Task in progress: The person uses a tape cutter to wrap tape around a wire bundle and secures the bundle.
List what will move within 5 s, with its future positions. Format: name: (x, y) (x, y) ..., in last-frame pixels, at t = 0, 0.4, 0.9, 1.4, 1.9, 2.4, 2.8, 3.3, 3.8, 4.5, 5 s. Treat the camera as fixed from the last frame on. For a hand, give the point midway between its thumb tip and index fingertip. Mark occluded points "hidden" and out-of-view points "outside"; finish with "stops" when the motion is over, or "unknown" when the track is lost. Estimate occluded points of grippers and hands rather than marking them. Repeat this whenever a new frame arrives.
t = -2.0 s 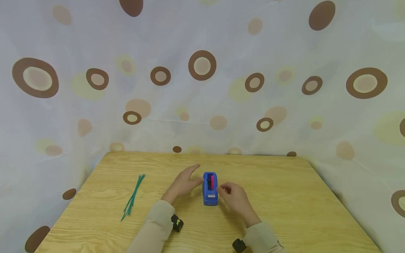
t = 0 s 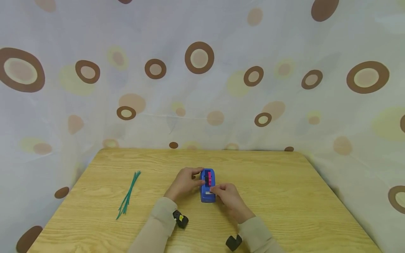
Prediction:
clear tape strip: (210, 188) (210, 189) (210, 191) (211, 193) (211, 194) (211, 196) (212, 197) (212, 200) stops
right hand: (215, 188) (216, 189) (216, 192) (217, 195) (216, 197) (216, 201) (216, 204) (217, 207) (217, 210) stops

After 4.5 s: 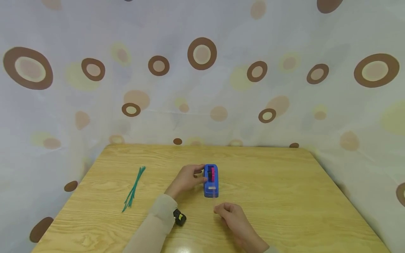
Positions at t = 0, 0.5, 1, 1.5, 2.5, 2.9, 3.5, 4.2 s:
left hand: (211, 169) (206, 168) (198, 165) (190, 166) (164, 165) (154, 166) (146, 170) (144, 178)

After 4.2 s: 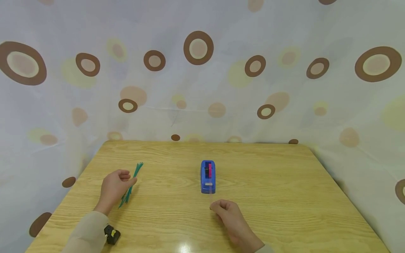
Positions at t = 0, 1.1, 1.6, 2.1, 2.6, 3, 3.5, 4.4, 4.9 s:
left hand: (141, 174) (139, 178) (138, 179) stops

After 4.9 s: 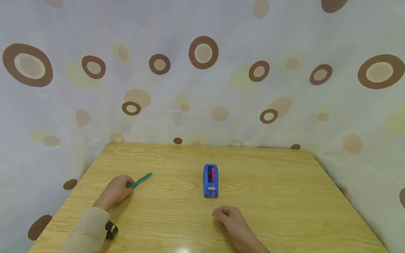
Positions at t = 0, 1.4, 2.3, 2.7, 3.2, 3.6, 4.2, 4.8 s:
green wire bundle: (131, 186) (142, 182) (159, 188) (163, 190) (169, 193) (174, 197) (180, 199) (185, 201)
left hand: (142, 185) (151, 181) (167, 186) (171, 189) (176, 192) (180, 195) (186, 197) (191, 198)

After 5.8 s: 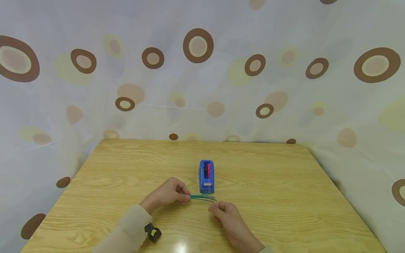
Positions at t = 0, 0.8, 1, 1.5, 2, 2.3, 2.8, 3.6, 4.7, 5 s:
green wire bundle: (190, 197) (187, 197) (187, 197) (190, 198) (196, 199) (199, 199) (203, 200) (206, 203) stops
left hand: (195, 195) (192, 195) (192, 195) (196, 196) (201, 196) (204, 196) (208, 198) (210, 201) stops

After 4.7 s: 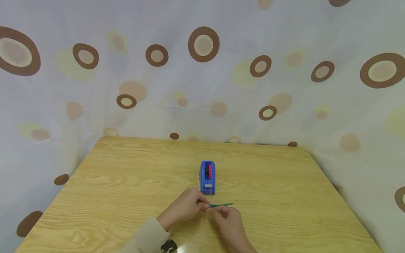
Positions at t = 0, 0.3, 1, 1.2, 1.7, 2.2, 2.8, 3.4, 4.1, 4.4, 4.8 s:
right hand: (213, 206) (214, 207) (214, 205) (214, 205) (215, 207) (217, 207) (221, 190) (220, 175) (217, 186) (216, 192) (215, 198)

